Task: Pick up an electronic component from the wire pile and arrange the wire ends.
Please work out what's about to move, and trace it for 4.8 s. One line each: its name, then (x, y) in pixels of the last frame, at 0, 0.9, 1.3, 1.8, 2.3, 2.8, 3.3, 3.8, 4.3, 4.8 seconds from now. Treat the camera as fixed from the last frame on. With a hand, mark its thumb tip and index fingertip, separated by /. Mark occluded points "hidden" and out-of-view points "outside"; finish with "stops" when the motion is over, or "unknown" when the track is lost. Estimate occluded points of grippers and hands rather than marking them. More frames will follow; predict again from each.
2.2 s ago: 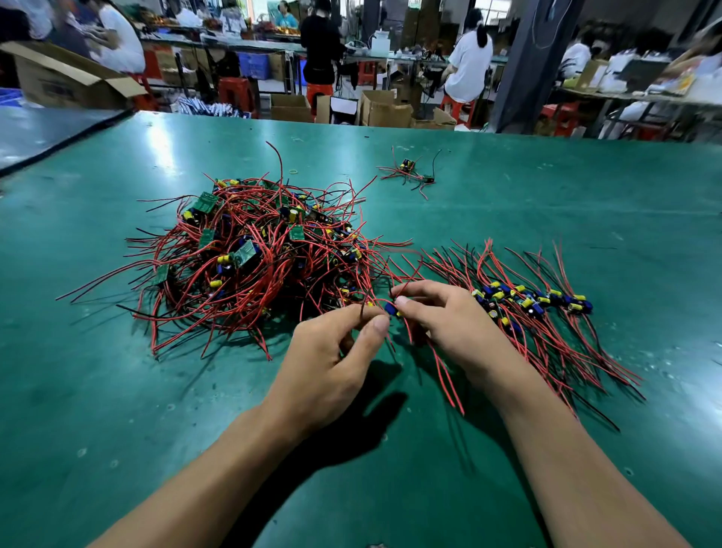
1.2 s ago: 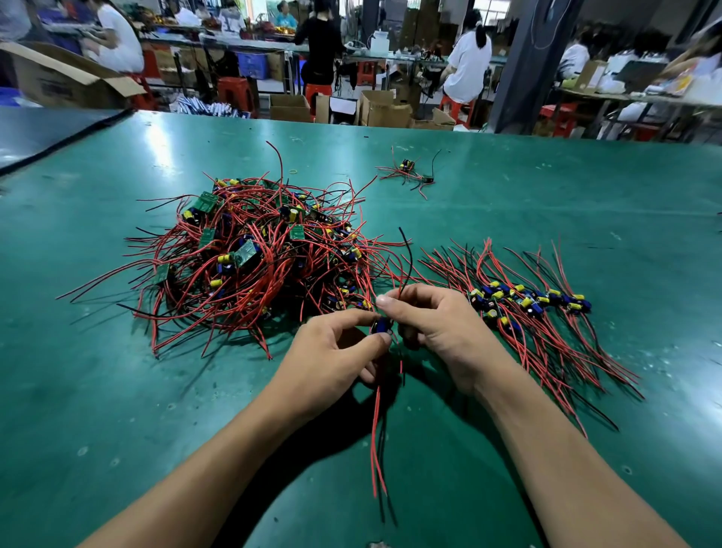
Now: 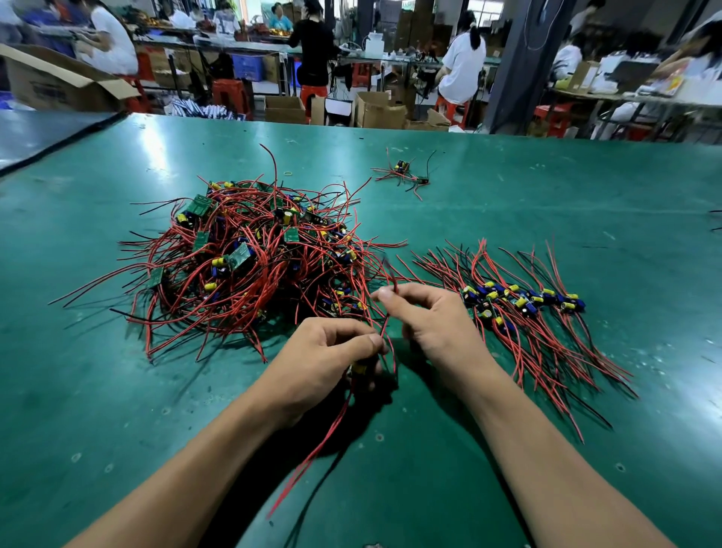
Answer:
small circuit board with red and black wires: (361, 368) (364, 364) (359, 371) (358, 371) (352, 374) (349, 361) (354, 367) (366, 352) (341, 295) (361, 320)
left hand: (380, 340)/(389, 355) (377, 331)/(393, 335) (380, 337)/(388, 355) (383, 340)/(389, 358) (378, 337)/(384, 354) (374, 328)/(379, 344) (381, 336)/(383, 354) (374, 317)/(384, 332) (330, 270)/(336, 274) (360, 294)/(381, 318)
right hand: (380, 290)/(376, 302) (355, 301)/(347, 334) (383, 287)/(365, 320) (428, 260)/(400, 300) (408, 266)/(390, 302) (371, 287)/(353, 307) (417, 258)/(397, 274) (417, 257)/(386, 282) (347, 307)/(368, 335) (366, 298)/(368, 324)

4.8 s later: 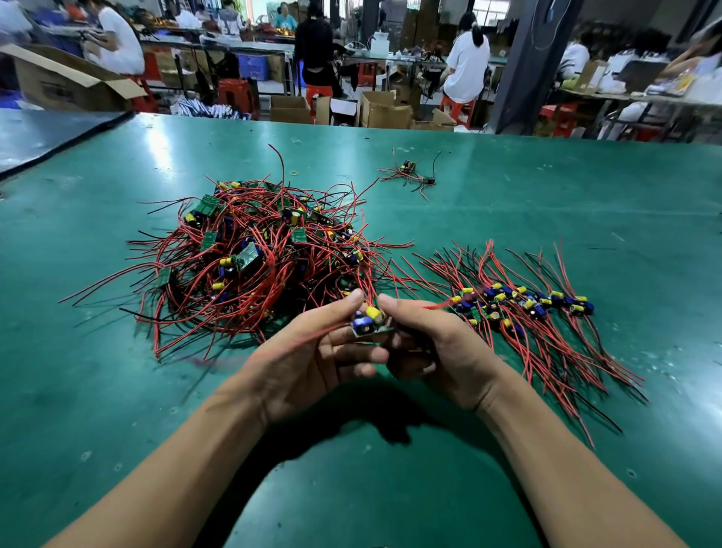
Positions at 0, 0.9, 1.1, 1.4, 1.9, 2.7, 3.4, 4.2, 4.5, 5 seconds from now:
small circuit board with red and black wires: (369, 321) (386, 358) (377, 363) (371, 365) (382, 380) (369, 371) (386, 352) (487, 288) (492, 288) (500, 290)
small circuit board with red and black wires: (459, 303) (459, 303) (459, 303) (459, 303) (459, 303) (459, 303) (459, 303) (459, 303) (459, 305) (471, 321)
left hand: (367, 295)/(388, 319) (387, 328)/(394, 336) (380, 338)/(390, 342) (383, 340)/(383, 348) (397, 353)/(398, 360) (389, 343)/(381, 356) (358, 292)/(387, 316) (373, 328)/(383, 328) (375, 331)/(385, 333) (374, 334)/(385, 335)
right hand: (374, 299)/(375, 324) (364, 297)/(346, 313) (356, 313)/(343, 332) (368, 298)/(351, 322) (423, 271)/(405, 292) (393, 279)/(371, 313) (423, 256)/(388, 304) (462, 279)/(483, 268) (431, 309)/(462, 277) (488, 296)/(493, 271)

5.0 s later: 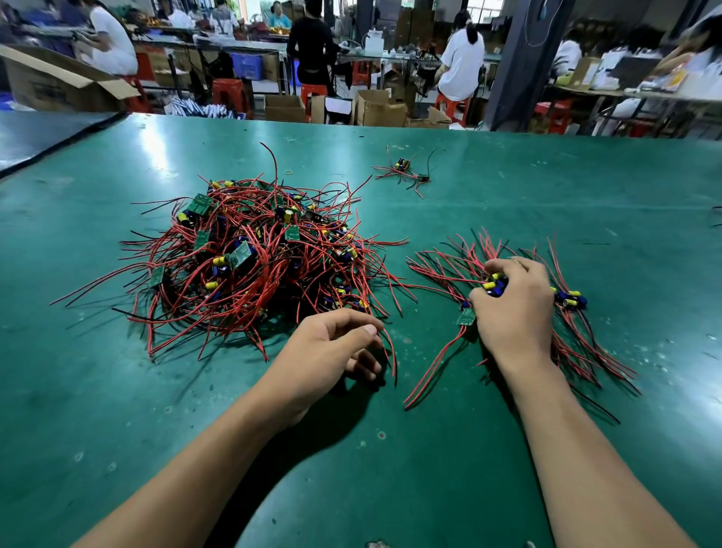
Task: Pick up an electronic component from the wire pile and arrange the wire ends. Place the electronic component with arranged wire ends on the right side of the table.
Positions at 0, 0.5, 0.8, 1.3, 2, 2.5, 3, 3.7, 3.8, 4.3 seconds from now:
small circuit board with red and black wires: hidden hidden hidden hidden (363, 311) (365, 326) (383, 324) (400, 295) (401, 289) (387, 284)
small circuit board with red and black wires: (466, 316) (452, 321) (449, 310) (462, 310) (487, 309) (487, 309) (487, 309) hidden hidden hidden
left hand: (369, 330)/(380, 331) (371, 332)/(383, 333) (371, 331)/(383, 332) (371, 332)/(384, 334) (362, 333)/(366, 318) (367, 314)/(360, 322) (395, 355)/(384, 340) (335, 300)/(334, 298) (343, 299)/(341, 294) (395, 342)/(391, 298)
right hand: (483, 291)/(487, 267) (465, 288)/(484, 256) (415, 307)/(445, 299) (481, 305)/(462, 290) (371, 314)/(372, 325) (360, 351)/(371, 326) (380, 323)/(374, 307) (398, 303)/(398, 294) (399, 300)/(397, 288) (384, 282)/(378, 290)

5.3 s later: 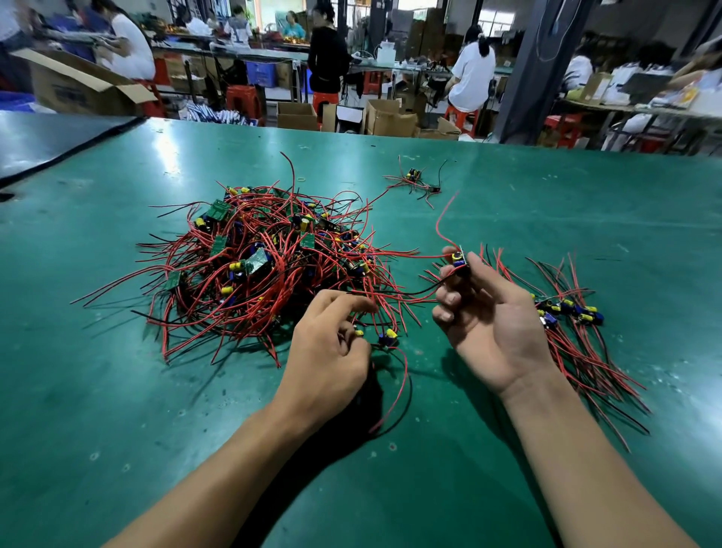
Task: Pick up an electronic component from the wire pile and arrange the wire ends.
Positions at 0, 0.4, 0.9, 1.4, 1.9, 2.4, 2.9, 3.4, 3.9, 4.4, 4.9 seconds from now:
small circuit board with red and black wires: (458, 261) (397, 302) (387, 317) (406, 348) (389, 363) (389, 368) (395, 374) (377, 377) (364, 381) (371, 382) (371, 382)
left hand: (352, 335)/(378, 312) (368, 295)/(388, 314) (382, 314)/(381, 308) (397, 348)/(406, 342) (388, 331)/(401, 346) (393, 336)/(407, 356) (398, 347)/(409, 363) (395, 333)/(402, 356) (398, 343)/(406, 365) (393, 342)/(405, 359) (393, 345)/(405, 365)
right hand: (466, 258)/(446, 253) (401, 316)/(402, 295) (391, 319)/(391, 310) (408, 285)/(401, 304) (390, 291)/(389, 318) (378, 314)/(364, 321) (405, 285)/(418, 310) (376, 316)/(368, 322) (394, 296)/(379, 311) (374, 314)/(358, 330) (378, 313)/(358, 342)

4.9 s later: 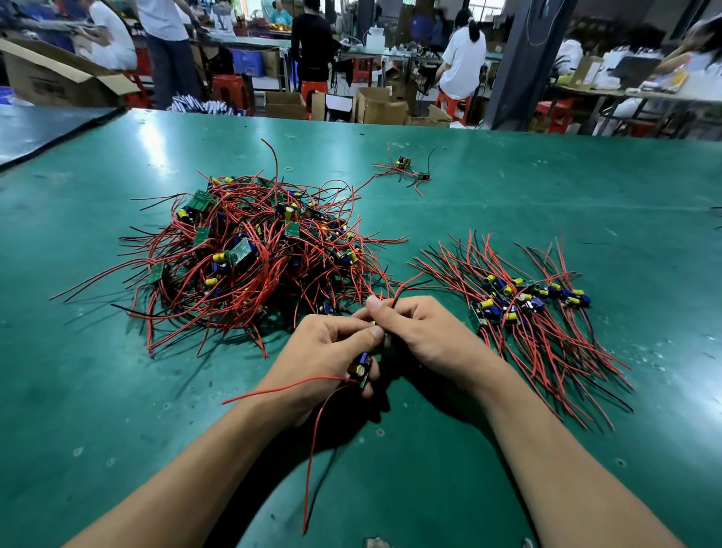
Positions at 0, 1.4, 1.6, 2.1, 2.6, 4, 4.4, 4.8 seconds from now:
small circuit board with red and black wires: (360, 368) (360, 365) (359, 365) (359, 365) (361, 365) (362, 288) (370, 307) (386, 331)
left hand: (381, 331)/(393, 350) (378, 329)/(386, 341) (378, 327)/(384, 340) (378, 326)/(383, 339) (381, 325)/(387, 337) (352, 290)/(376, 315) (366, 300)/(384, 308) (378, 335)/(396, 322)
right hand: (365, 299)/(347, 330) (370, 294)/(357, 322) (382, 281)/(371, 308) (401, 271)/(395, 296) (420, 257)/(407, 291) (376, 282)/(369, 313) (376, 291)/(377, 302) (379, 280)/(368, 300)

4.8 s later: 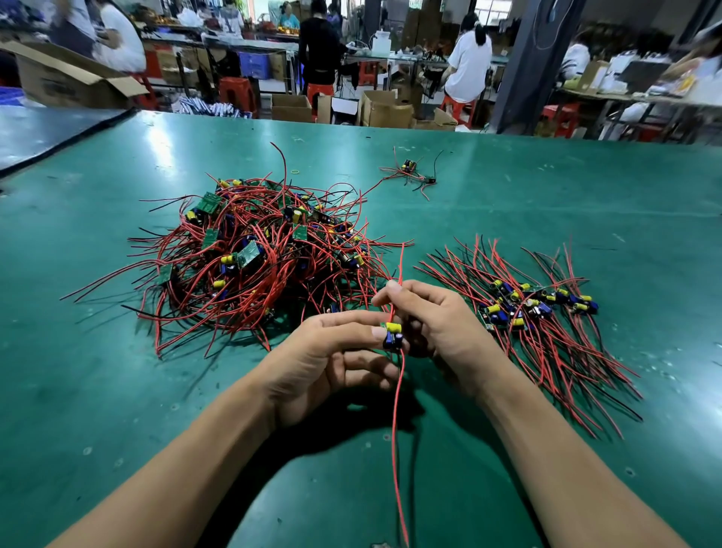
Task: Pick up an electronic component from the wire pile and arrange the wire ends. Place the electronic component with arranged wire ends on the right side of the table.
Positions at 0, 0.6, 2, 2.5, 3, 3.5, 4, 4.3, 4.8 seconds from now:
small circuit board with red and black wires: (393, 336) (379, 356) (368, 371) (372, 378) (367, 369) (371, 373) (385, 343) (388, 334) (476, 293)
left hand: (386, 340)/(403, 327) (379, 327)/(392, 339) (385, 334)/(392, 353) (392, 341)/(396, 358) (388, 332)/(397, 351) (393, 336)/(396, 358) (340, 279)/(385, 309) (332, 275)/(382, 301) (374, 327)/(374, 312)
right hand: (386, 284)/(375, 305) (361, 308)/(346, 315) (380, 292)/(373, 323) (428, 264)/(414, 305) (386, 286)/(370, 326) (427, 262)/(403, 295) (407, 266)/(389, 297) (357, 330)/(386, 312) (442, 281)/(458, 286)

